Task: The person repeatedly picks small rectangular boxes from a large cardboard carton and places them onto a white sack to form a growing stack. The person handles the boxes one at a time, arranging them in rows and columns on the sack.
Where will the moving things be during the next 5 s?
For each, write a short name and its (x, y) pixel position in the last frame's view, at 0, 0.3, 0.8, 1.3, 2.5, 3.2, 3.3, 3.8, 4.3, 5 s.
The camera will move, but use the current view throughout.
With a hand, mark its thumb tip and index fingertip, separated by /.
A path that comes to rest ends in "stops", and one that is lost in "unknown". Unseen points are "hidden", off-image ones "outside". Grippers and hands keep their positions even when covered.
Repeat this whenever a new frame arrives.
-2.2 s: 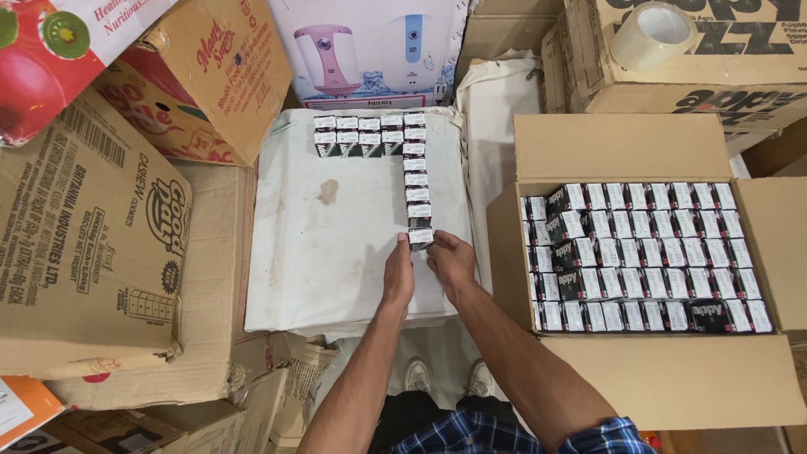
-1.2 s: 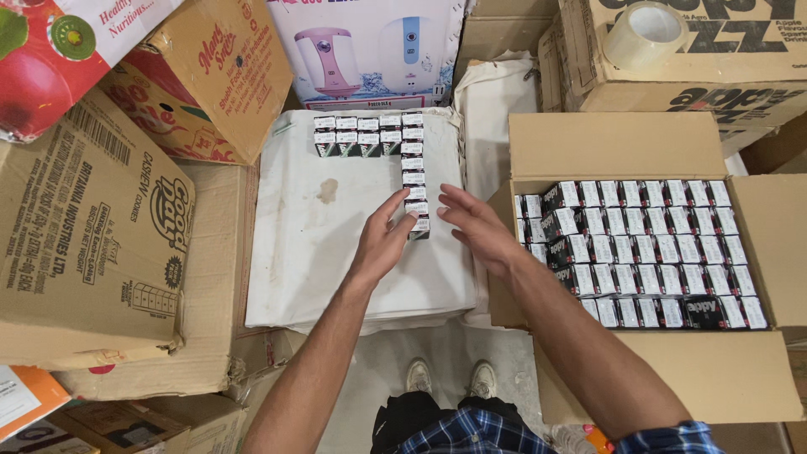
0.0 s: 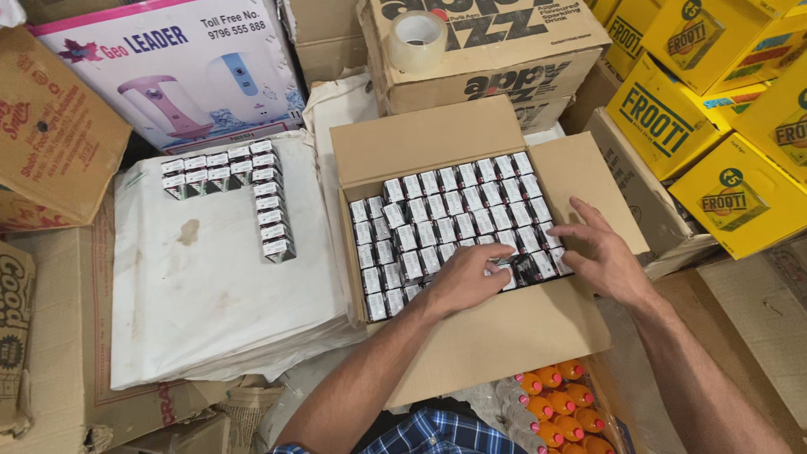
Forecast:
small black drink box with white top: (538, 265) (541, 265) (523, 275) (523, 269) (306, 257) (252, 278) (252, 271) (250, 221) (250, 191) (251, 184)
left hand: (507, 275)/(515, 251) (528, 282)/(534, 252) (534, 284)/(534, 255) (537, 276)/(528, 253) (292, 276)/(285, 249) (249, 290)/(248, 268) (249, 284)/(249, 261) (254, 238)/(252, 214) (251, 204)/(250, 185) (254, 198)/(259, 203)
right hand: (565, 258)/(549, 232) (557, 273)/(546, 265) (546, 281)/(532, 277) (547, 285)/(531, 270) (323, 272)/(324, 242) (247, 291)/(266, 272) (243, 288)/(262, 267) (212, 239)/(240, 228) (208, 203)/(242, 196) (208, 196)/(239, 186)

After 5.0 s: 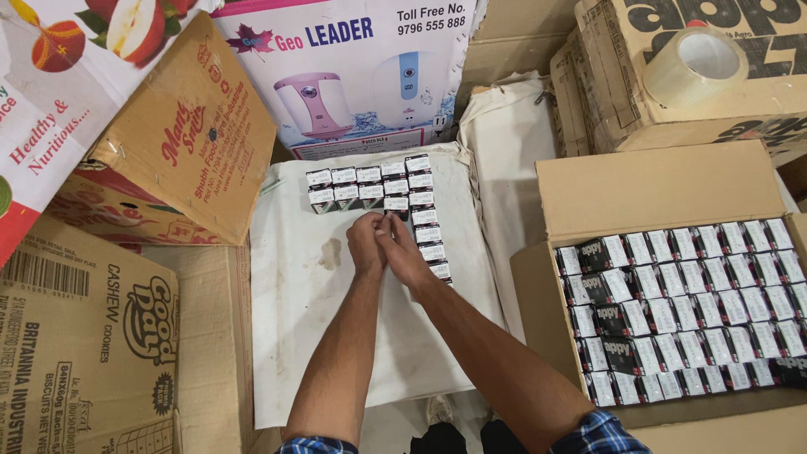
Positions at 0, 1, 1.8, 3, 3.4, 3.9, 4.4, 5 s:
small black drink box with white top: (793, 372) (793, 372) (793, 372) (778, 373) (791, 373) (735, 367) (520, 319) (401, 298)
left hand: (388, 217)/(390, 222) (490, 308)/(487, 235) (785, 385)/(783, 325) outside outside (765, 413)/(745, 320) (521, 350)/(509, 319) (397, 313)/(389, 288)
right hand: (369, 227)/(387, 210) (583, 294)/(565, 236) outside outside/(787, 369) outside (769, 414)/(761, 348) (539, 348)/(537, 302) (405, 322)/(417, 300)

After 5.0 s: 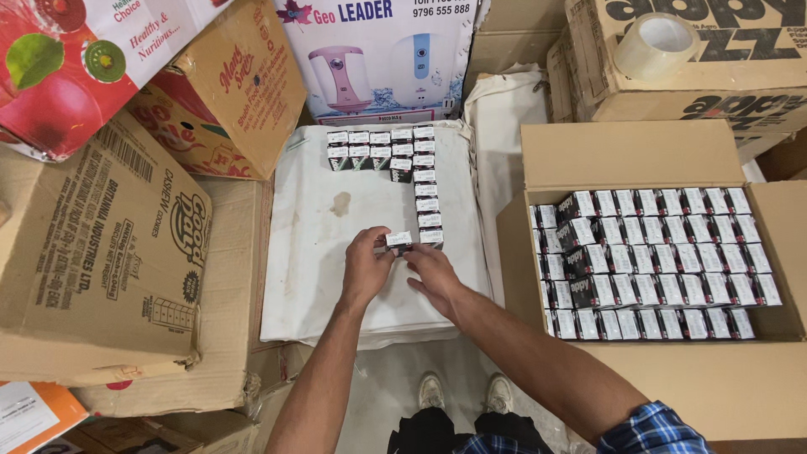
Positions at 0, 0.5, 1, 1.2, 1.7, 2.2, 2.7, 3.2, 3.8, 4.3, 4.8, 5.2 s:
small black drink box with white top: (398, 241) (399, 208) (403, 184) stops
small black drink box with white top: (596, 290) (596, 290) (596, 290) (596, 290) (596, 290) (596, 290) (596, 290) (596, 290) (596, 292) (600, 286) (548, 256) (452, 257)
left hand: (394, 253)/(389, 232) (394, 220)/(391, 204) (399, 196)/(394, 178) (399, 190)/(390, 172) (401, 191)/(390, 179) (397, 201)/(401, 180) (470, 246)/(478, 207) (581, 292)/(589, 254) (594, 309)/(591, 268) (611, 301)/(589, 265) (540, 275)/(524, 244) (448, 271)/(434, 249)
right hand: (398, 251)/(412, 244) (386, 247)/(398, 213) (384, 234)/(406, 190) (388, 232)/(409, 189) (380, 223)/(405, 182) (416, 231)/(417, 194) (542, 278)/(535, 234) (628, 313)/(618, 275) (619, 316)/(605, 284) (606, 302)/(603, 271) (566, 276)/(563, 235) (470, 269)/(472, 249)

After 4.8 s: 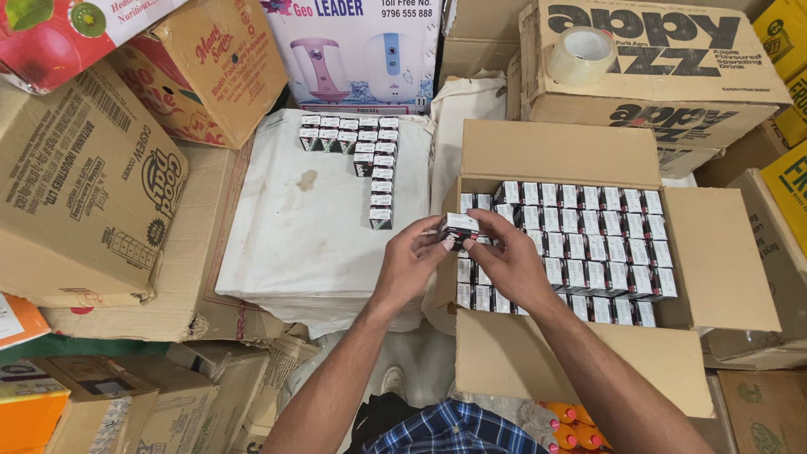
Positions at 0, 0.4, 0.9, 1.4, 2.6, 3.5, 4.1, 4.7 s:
small black drink box with white top: (459, 230) (382, 227) (347, 233) (351, 216) (362, 171) stops
left hand: (450, 246)/(442, 219) (382, 242)/(373, 223) (354, 238)/(345, 229) (355, 223)/(349, 218) (367, 181)/(361, 186) (360, 224)/(364, 190) (470, 271)/(480, 222) (527, 290)/(523, 255)
right hand: (468, 246)/(470, 210) (384, 231)/(399, 221) (351, 226)/(363, 226) (354, 222)/(350, 220) (338, 177)/(357, 174) (400, 226)/(401, 193) (538, 246)/(530, 208) (545, 286)/(538, 272)

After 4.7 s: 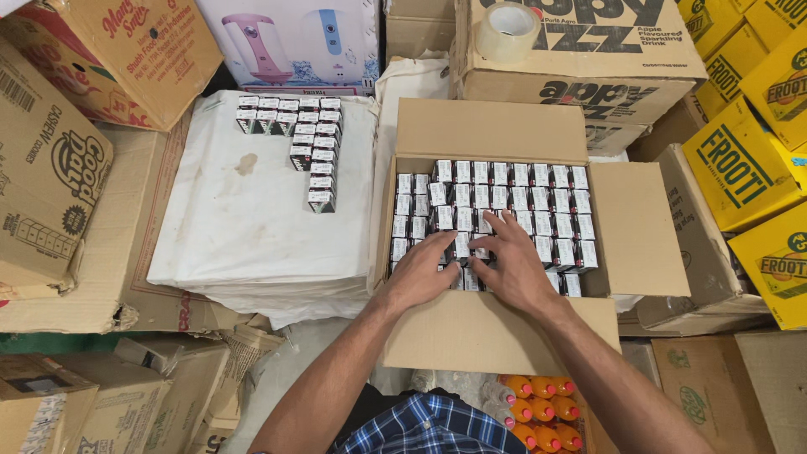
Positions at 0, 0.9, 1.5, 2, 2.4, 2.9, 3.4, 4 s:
small black drink box with white top: (463, 247) (448, 250) (367, 227) (285, 225) (287, 227) (287, 224) (294, 201) (301, 171)
left hand: (458, 266)/(457, 233) (453, 263)/(444, 234) (375, 240)/(360, 206) (290, 237)/(286, 208) (282, 239)/(286, 203) (270, 236)/(267, 218) (287, 228)/(291, 212) (297, 200)/(300, 182)
right hand: (472, 260)/(468, 247) (462, 275)/(456, 250) (382, 245)/(383, 222) (297, 231)/(301, 218) (286, 228)/(294, 227) (298, 234)/(313, 235) (280, 212)/(301, 202) (269, 181)/(301, 170)

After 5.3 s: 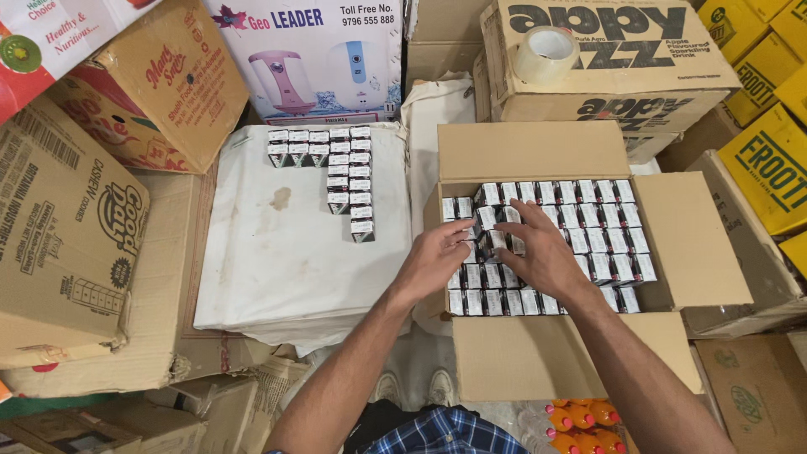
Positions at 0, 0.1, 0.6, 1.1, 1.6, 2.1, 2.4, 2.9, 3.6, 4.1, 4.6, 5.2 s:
small black drink box with white top: (496, 240) (497, 240) (496, 244) (431, 220) (337, 243) (333, 259) (331, 259) (331, 259) (337, 225) (338, 214) stops
left hand: (466, 249)/(475, 220) (491, 255)/(486, 226) (499, 261)/(488, 244) (420, 239)/(417, 214) (321, 253)/(323, 243) (298, 258)/(318, 263) (295, 259)/(315, 264) (311, 261)/(322, 268) (317, 224)/(329, 232) (324, 218)/(330, 223) (332, 250)/(329, 233) (376, 250)/(387, 212)
right hand: (499, 251)/(493, 227) (499, 259)/(501, 229) (498, 261)/(502, 231) (433, 242)/(439, 203) (341, 262)/(339, 233) (336, 276)/(339, 242) (345, 274)/(346, 241) (342, 275)/(353, 271) (331, 247)/(339, 238) (324, 240)/(330, 229) (320, 261)/(319, 257) (439, 247)/(442, 221)

